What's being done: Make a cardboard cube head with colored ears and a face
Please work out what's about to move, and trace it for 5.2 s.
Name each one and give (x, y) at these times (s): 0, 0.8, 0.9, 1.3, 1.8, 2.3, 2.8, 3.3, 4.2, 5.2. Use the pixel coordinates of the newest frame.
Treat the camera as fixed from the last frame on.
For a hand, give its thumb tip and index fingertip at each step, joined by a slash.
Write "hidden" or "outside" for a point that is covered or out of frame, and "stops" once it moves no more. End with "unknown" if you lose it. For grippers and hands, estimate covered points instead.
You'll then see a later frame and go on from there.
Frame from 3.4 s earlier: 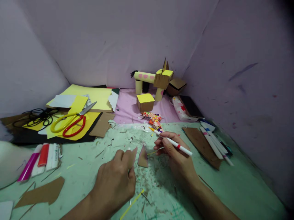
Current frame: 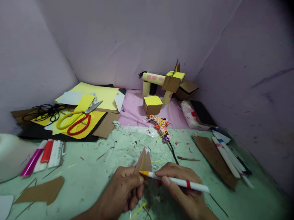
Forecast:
white marker with yellow tip: (175, 182) (173, 181) (176, 173) (177, 174) (176, 172) (176, 170) (177, 171) (176, 172) (172, 176) (173, 165)
triangular cardboard ear: (141, 166) (141, 165) (142, 166) (141, 167) (140, 166) (141, 166) (140, 167) (141, 168) (141, 164) (157, 168)
left hand: (144, 176)/(146, 187) (144, 178)/(144, 191) (144, 177)/(147, 186) (144, 177)/(148, 187) (145, 176)/(147, 186) (144, 175)/(147, 185) (144, 175)/(147, 186) (145, 177)/(147, 187) (148, 180)/(143, 190) (140, 166)/(138, 170)
right hand: (162, 175)/(154, 175) (161, 177)/(153, 176) (164, 171)/(157, 167) (165, 169)/(158, 166) (165, 169)/(158, 168) (166, 167)/(159, 165) (166, 168)/(159, 168) (164, 169)/(158, 168) (161, 176)/(153, 178) (176, 179)/(162, 164)

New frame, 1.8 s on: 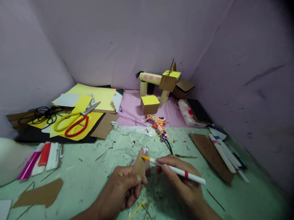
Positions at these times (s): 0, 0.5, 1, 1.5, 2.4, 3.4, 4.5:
white marker with yellow tip: (174, 169) (174, 168) (174, 169) (173, 169) (169, 174) (171, 163) (157, 172)
triangular cardboard ear: (139, 166) (139, 165) (139, 166) (140, 167) (139, 164) (156, 167) (144, 181)
left hand: (143, 174)/(146, 184) (143, 174)/(145, 184) (142, 174)/(146, 184) (143, 176)/(146, 186) (147, 178)/(142, 189) (139, 165)/(136, 169) (138, 182)/(136, 189)
right hand: (163, 167)/(156, 167) (164, 166)/(156, 163) (164, 167)/(157, 167) (162, 167)/(155, 166) (158, 174)/(151, 176) (175, 177)/(161, 162) (156, 168)/(146, 174)

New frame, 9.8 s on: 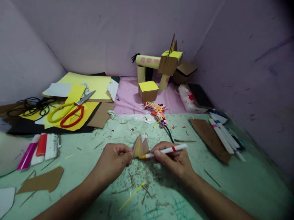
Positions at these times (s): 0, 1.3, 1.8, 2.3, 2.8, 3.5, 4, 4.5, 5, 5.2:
white marker with yellow tip: (164, 152) (164, 150) (163, 151) (166, 144) (167, 143) (165, 147) (163, 152) (161, 155) (164, 153) (164, 151)
right hand: (154, 151)/(152, 154) (154, 150)/(152, 152) (154, 150)/(150, 152) (156, 143)/(152, 141) (156, 142)/(153, 140) (155, 147)/(151, 146) (153, 154)/(148, 153) (152, 157)/(147, 157) (155, 153)/(151, 156) (154, 152)/(150, 155)

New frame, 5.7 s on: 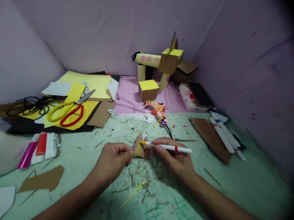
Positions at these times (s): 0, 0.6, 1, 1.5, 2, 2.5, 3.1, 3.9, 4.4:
white marker with yellow tip: (165, 147) (166, 145) (166, 147) (166, 148) (167, 148) (168, 146) (173, 141) (162, 144) (163, 141)
triangular cardboard ear: (139, 147) (139, 149) (139, 149) (139, 149) (139, 148) (138, 148) (134, 135) (134, 137) (135, 140)
left hand: (136, 152)/(134, 158) (135, 153)/(135, 159) (135, 153)/(135, 160) (136, 153)/(134, 160) (136, 153)/(134, 159) (136, 153)/(134, 159) (131, 143)/(130, 146) (132, 145)/(131, 151) (133, 146)/(132, 152)
right hand: (155, 147)/(151, 146) (156, 145)/(152, 144) (155, 147)/(152, 146) (157, 147)/(153, 150) (157, 148)/(154, 151) (157, 146)/(154, 147) (166, 137)/(163, 140) (154, 144)/(150, 143) (156, 141)/(151, 139)

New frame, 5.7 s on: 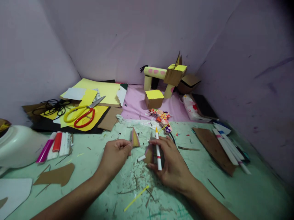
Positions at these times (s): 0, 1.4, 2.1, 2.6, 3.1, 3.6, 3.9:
white marker with yellow tip: (158, 149) (169, 151) (149, 146) (168, 142) (159, 144) (159, 145) (160, 147)
triangular cardboard ear: (135, 139) (136, 140) (135, 141) (136, 145) stops
left hand: (134, 144)/(133, 150) (128, 137)/(128, 141) (133, 141)/(133, 145) (133, 143)/(134, 148) stops
right hand: (149, 163)/(150, 143) (158, 149)/(161, 145) (148, 154)/(143, 145) (166, 138)/(159, 140) (155, 142)/(151, 144) (153, 145)/(150, 146) (154, 146)/(150, 148)

